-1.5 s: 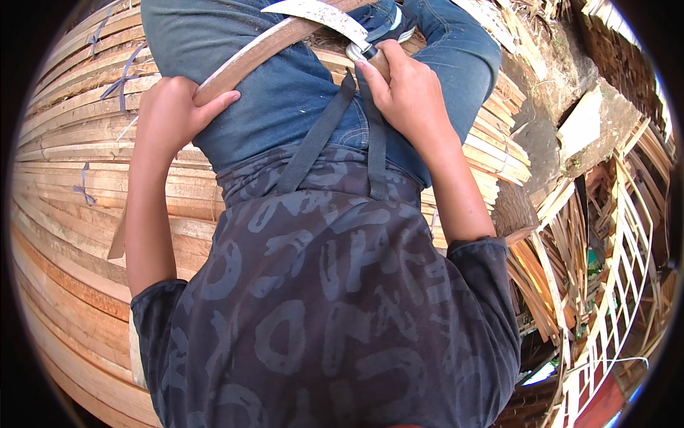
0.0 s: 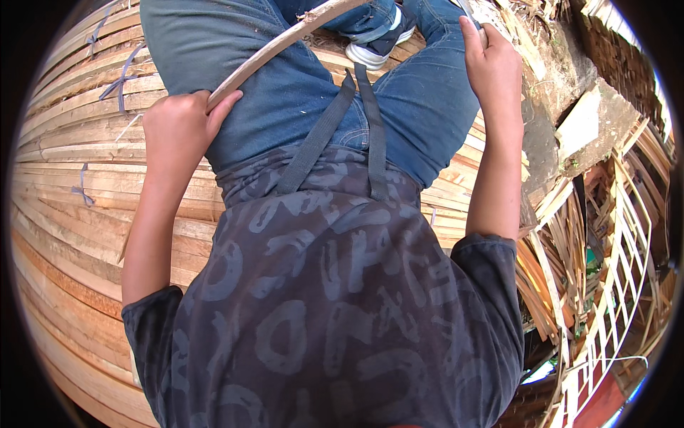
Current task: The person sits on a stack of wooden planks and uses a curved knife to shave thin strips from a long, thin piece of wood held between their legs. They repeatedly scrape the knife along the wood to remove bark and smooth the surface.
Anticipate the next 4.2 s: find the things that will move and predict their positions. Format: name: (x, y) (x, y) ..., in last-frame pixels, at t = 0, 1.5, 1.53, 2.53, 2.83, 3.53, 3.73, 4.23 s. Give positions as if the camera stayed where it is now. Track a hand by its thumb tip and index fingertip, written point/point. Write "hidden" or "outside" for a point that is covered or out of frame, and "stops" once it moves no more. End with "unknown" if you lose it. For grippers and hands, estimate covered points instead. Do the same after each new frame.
curved knife with wooden handle: (467, 10) (476, 7) (476, 6) (481, 7) (492, 11) (517, 17) (497, 21) (366, 19)
right hand: (456, 18)/(472, 39) (468, 11)/(487, 32) (466, 12)/(484, 32) (473, 14)/(488, 34) (471, 17)/(491, 36) (503, 23)/(516, 38) (489, 26)/(500, 40) (370, 43)/(395, 44)

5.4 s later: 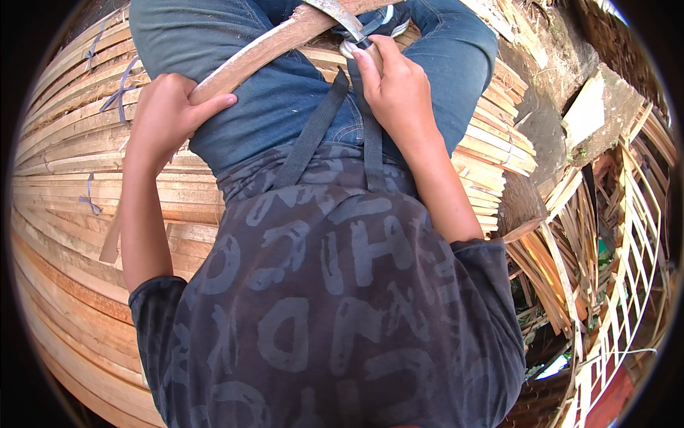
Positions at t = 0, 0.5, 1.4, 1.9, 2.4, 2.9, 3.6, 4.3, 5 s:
curved knife with wooden handle: (351, 25) (367, 17) (357, 22) (359, 23) (379, 20) (384, 15) (392, 16) (458, 8) (408, 5)
left hand: (234, 99)/(182, 117) (236, 96)/(186, 119) (240, 94)/(193, 117) (238, 94)/(192, 119) (236, 93)/(187, 117) (239, 90)/(185, 114) (239, 89)/(188, 113) (240, 89)/(189, 115) (244, 87)/(196, 106)
right hand: (364, 50)/(379, 44) (369, 42)/(387, 38) (375, 47)/(397, 45) (381, 49)/(401, 47) (387, 44)/(404, 47) (383, 39)/(403, 41) (391, 22)/(408, 27) (450, 8)/(463, 19) (402, 11)/(423, 19)

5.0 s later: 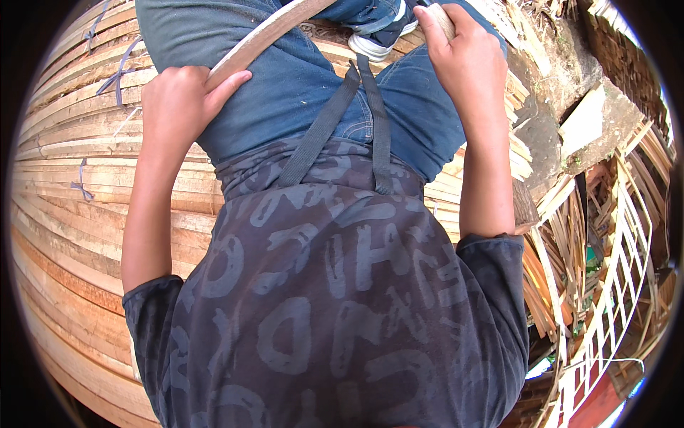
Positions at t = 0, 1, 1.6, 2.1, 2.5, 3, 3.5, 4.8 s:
curved knife with wooden handle: (426, 6) (397, 6) (424, 3) (423, 1) (406, 5) (432, 2) outside (480, 16)
right hand: (420, 12)/(439, 22) (405, 19)/(425, 28) (416, 16)/(437, 17) (423, 19)/(448, 21) (418, 23)/(439, 24) (432, 22)/(447, 23) (431, 17)/(454, 15) (471, 15)/(490, 24)

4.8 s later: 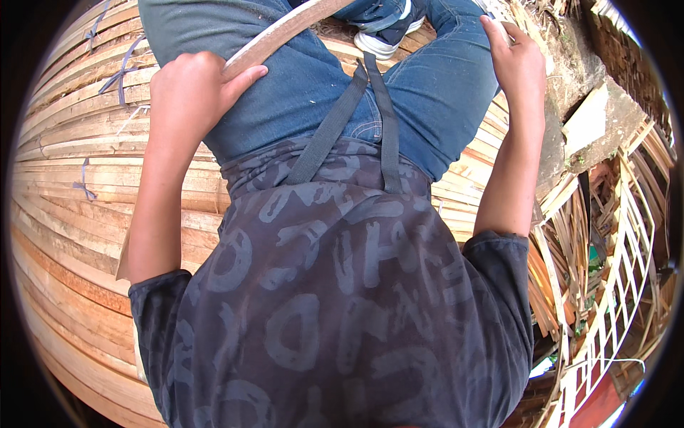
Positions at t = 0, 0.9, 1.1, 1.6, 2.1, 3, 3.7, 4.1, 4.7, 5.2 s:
long thin wooden strip: (271, 37) (272, 34) (272, 36) (270, 37) (269, 37) (282, 42) (286, 39) (288, 41) (279, 57) (217, 50)
curved knife with wooden handle: (487, 15) (426, 8) (442, 10) (452, 10) (461, 14) (500, 30) (460, 22) (465, 23) (432, 22) (386, 14)
left hand: (265, 69)/(203, 89) (267, 68)/(203, 86) (265, 67)/(203, 85) (264, 70)/(202, 89) (264, 71)/(202, 91) (252, 80)/(227, 93) (255, 78)/(233, 93) (256, 77)/(233, 92) (241, 100)/(227, 101) (166, 114)/(164, 93)
right hand: (479, 14)/(497, 23) (437, 13)/(450, 23) (442, 16)/(458, 29) (442, 18)/(460, 22) (453, 20)/(469, 25) (492, 43)/(504, 51) (458, 39)/(472, 43) (464, 40)/(478, 44) (437, 51)/(452, 55) (399, 52)/(418, 51)

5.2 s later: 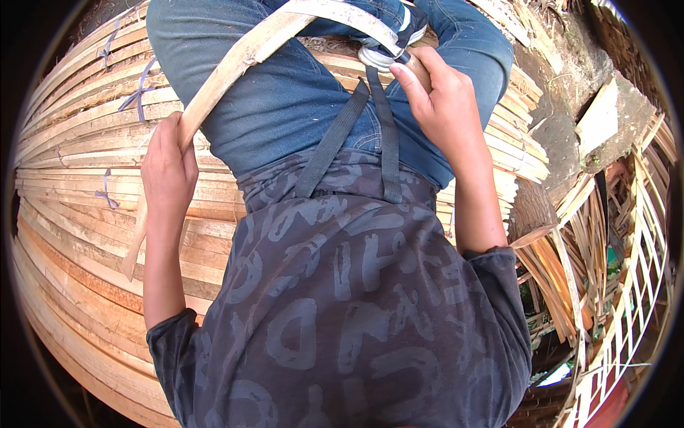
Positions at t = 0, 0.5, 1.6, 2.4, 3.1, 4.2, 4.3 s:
long thin wooden strip: (227, 73) (231, 67) (230, 62) (225, 69) (228, 66) (240, 65) (238, 66)
curved knife with wooden handle: (378, 31) (379, 24) (414, 17) outside (384, 5) (378, 6) (376, 6)
left hand: (184, 132)/(180, 113) (203, 121)/(197, 118) (209, 115)/(201, 108) (206, 117)/(201, 106) (206, 114)/(202, 103) (218, 112)/(205, 108) (217, 112)/(205, 107)
right hand: (393, 68)/(412, 65) (384, 52)/(411, 56) (417, 31)/(429, 28) outside/(518, 8) (386, 5)/(403, 17) (372, 12)/(415, 35) (370, 10)/(415, 33)

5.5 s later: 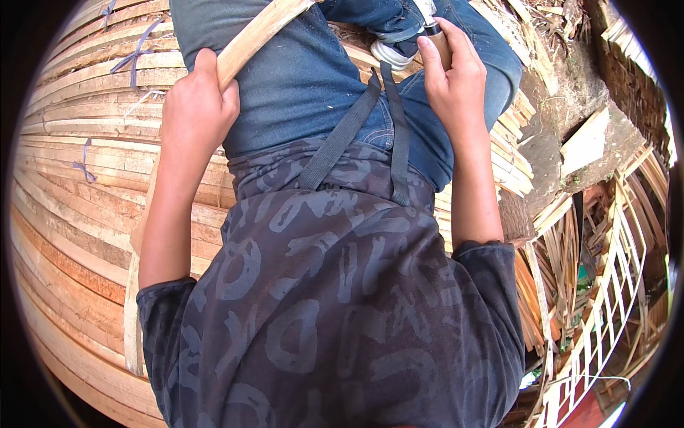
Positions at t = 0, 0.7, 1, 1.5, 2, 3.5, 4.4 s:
long thin wooden strip: (254, 35) (252, 36) (253, 36) (245, 37) (249, 37) (247, 22) outside
curved knife with wooden handle: (426, 13) (429, 15) (479, 8) (443, 3) (441, 7) (445, 5) (573, 70)
left hand: (224, 78)/(210, 73) (224, 77)/(209, 73) (221, 78)/(209, 73) (218, 79)/(207, 74) (216, 80)/(208, 74) (202, 78)/(194, 83) (225, 53)/(195, 81)
right hand: (423, 36)/(437, 19) (436, 37)/(447, 21) (480, 22)/(486, 14) (457, 18)/(467, 5) (446, 25)/(461, 12) (448, 10)/(460, 1) (558, 77)/(560, 85)

